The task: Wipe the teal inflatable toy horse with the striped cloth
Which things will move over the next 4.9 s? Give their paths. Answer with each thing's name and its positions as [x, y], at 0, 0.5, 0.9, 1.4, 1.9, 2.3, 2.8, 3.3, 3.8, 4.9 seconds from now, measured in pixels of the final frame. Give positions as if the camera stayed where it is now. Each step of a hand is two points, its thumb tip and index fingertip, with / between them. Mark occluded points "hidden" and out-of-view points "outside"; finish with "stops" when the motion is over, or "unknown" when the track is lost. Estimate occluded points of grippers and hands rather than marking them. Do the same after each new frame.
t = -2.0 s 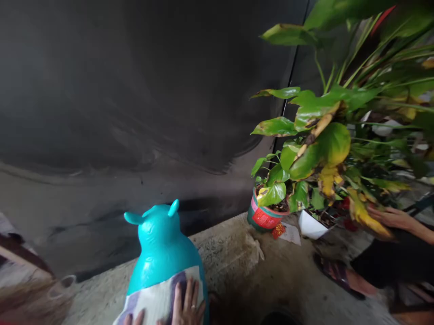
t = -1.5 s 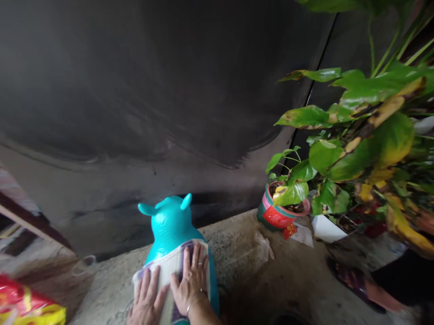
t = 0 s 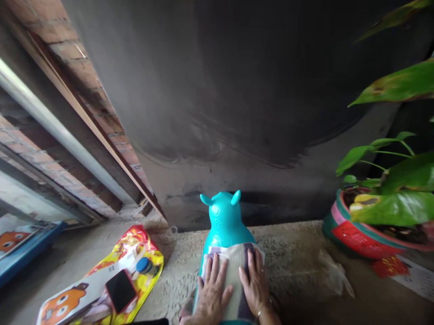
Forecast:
white and purple striped cloth: [232, 277] [229, 261] [230, 271] [233, 298] [226, 272] [226, 268] [228, 305] [228, 305] [225, 310] [221, 290]
left hand: [229, 286]/[224, 261] [238, 271]/[231, 246] [238, 282]/[234, 256] outside/[228, 293] [219, 276]/[216, 256] [218, 277]/[214, 257] outside/[208, 299] outside/[199, 323] outside [204, 282]/[208, 267]
right hand: [241, 268]/[249, 251] [247, 246]/[250, 234] [252, 283]/[249, 270] [245, 321]/[253, 295] [233, 260]/[243, 245] [234, 262]/[243, 248] outside/[255, 312] outside outside [239, 269]/[244, 254]

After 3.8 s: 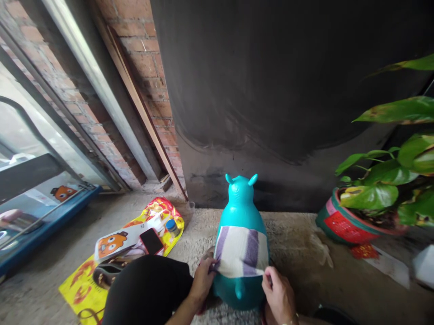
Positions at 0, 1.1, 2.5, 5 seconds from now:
white and purple striped cloth: [241, 252] [238, 240] [238, 244] [240, 239]
left hand: [214, 274]/[218, 264] [226, 234]/[227, 226] [233, 252]/[229, 238] unknown
right hand: [265, 275]/[265, 278] [254, 227]/[256, 220] [234, 223]/[228, 221] [243, 248]/[248, 238]

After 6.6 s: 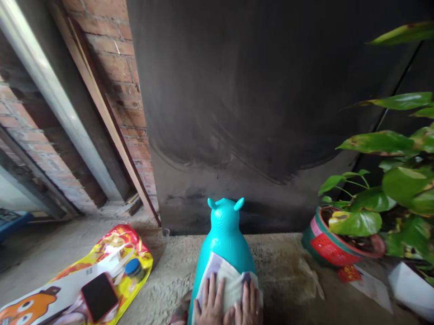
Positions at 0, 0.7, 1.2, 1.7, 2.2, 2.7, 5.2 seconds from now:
white and purple striped cloth: [229, 288] [223, 265] [225, 281] [223, 265] [222, 265] [222, 279] [218, 268]
left hand: [225, 306]/[221, 279] [218, 268]/[213, 254] [224, 290]/[216, 269] [217, 267]/[210, 252] [217, 263]/[208, 251] [215, 284]/[206, 269] [209, 274]/[203, 267]
right hand: [237, 300]/[242, 283] [223, 273]/[235, 258] [222, 305]/[233, 280] [222, 273]/[224, 257] [220, 272]/[222, 256] [217, 297]/[220, 278] [212, 281]/[208, 268]

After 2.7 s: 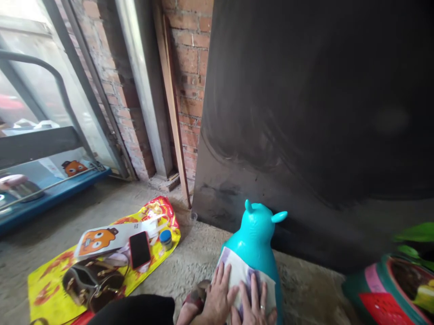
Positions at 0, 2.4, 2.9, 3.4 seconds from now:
white and purple striped cloth: [243, 284] [239, 271] [237, 278] [241, 283]
left hand: [235, 286]/[227, 266] [229, 271]/[223, 261] [241, 280]/[235, 268] [248, 265]/[239, 252]
right hand: [235, 301]/[240, 282] [232, 281]/[230, 267] unknown

